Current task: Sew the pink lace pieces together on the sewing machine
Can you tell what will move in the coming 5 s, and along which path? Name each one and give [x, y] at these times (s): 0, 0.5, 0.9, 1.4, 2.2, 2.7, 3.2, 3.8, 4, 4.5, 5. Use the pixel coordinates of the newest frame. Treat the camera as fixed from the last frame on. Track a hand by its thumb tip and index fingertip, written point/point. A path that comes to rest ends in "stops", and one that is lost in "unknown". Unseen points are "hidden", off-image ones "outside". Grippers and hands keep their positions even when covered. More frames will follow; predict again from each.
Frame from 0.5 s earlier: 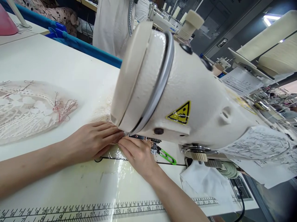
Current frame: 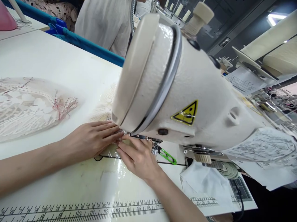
pale pink lace piece: [111, 138] [111, 139] [111, 139] [108, 134] [110, 133] [109, 131] [106, 130] [106, 124] [106, 115] [103, 120] [103, 120]
pale pink lace piece with red threads: [32, 107] [32, 107] [32, 107] [32, 107] [32, 107] [32, 107] [32, 107] [32, 107] [32, 107] [31, 109] [73, 140]
left hand: [108, 137]/[124, 134] [109, 136]/[124, 135] [111, 137]/[123, 133] [114, 140]/[124, 133] [115, 137]/[124, 133] [113, 139]/[123, 135] [115, 138]/[123, 132] [116, 135]/[120, 127] [116, 132]/[117, 127] [12, 117]/[27, 118] [51, 151]/[69, 149]
right hand: [119, 147]/[118, 145] [120, 148]/[118, 144] [120, 146]/[119, 142] [124, 144]/[122, 140] [128, 140]/[127, 135] [122, 141]/[123, 138] [121, 141]/[123, 137] [129, 137]/[131, 134] [127, 138]/[129, 136] [129, 140]/[127, 138] [130, 138]/[127, 135]

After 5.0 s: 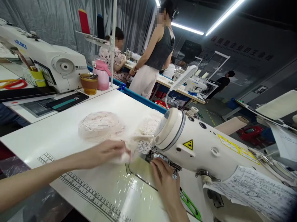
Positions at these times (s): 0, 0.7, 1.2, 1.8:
pale pink lace piece with red threads: [118, 151] [130, 170] [134, 168] [136, 165]
left hand: [127, 148]/[127, 152] [137, 172]/[145, 163] [143, 165]/[149, 158] [143, 165]/[149, 159]
right hand: [155, 162]/[151, 160] [151, 170]/[142, 169] [157, 169]/[147, 162] [153, 171]/[147, 160]

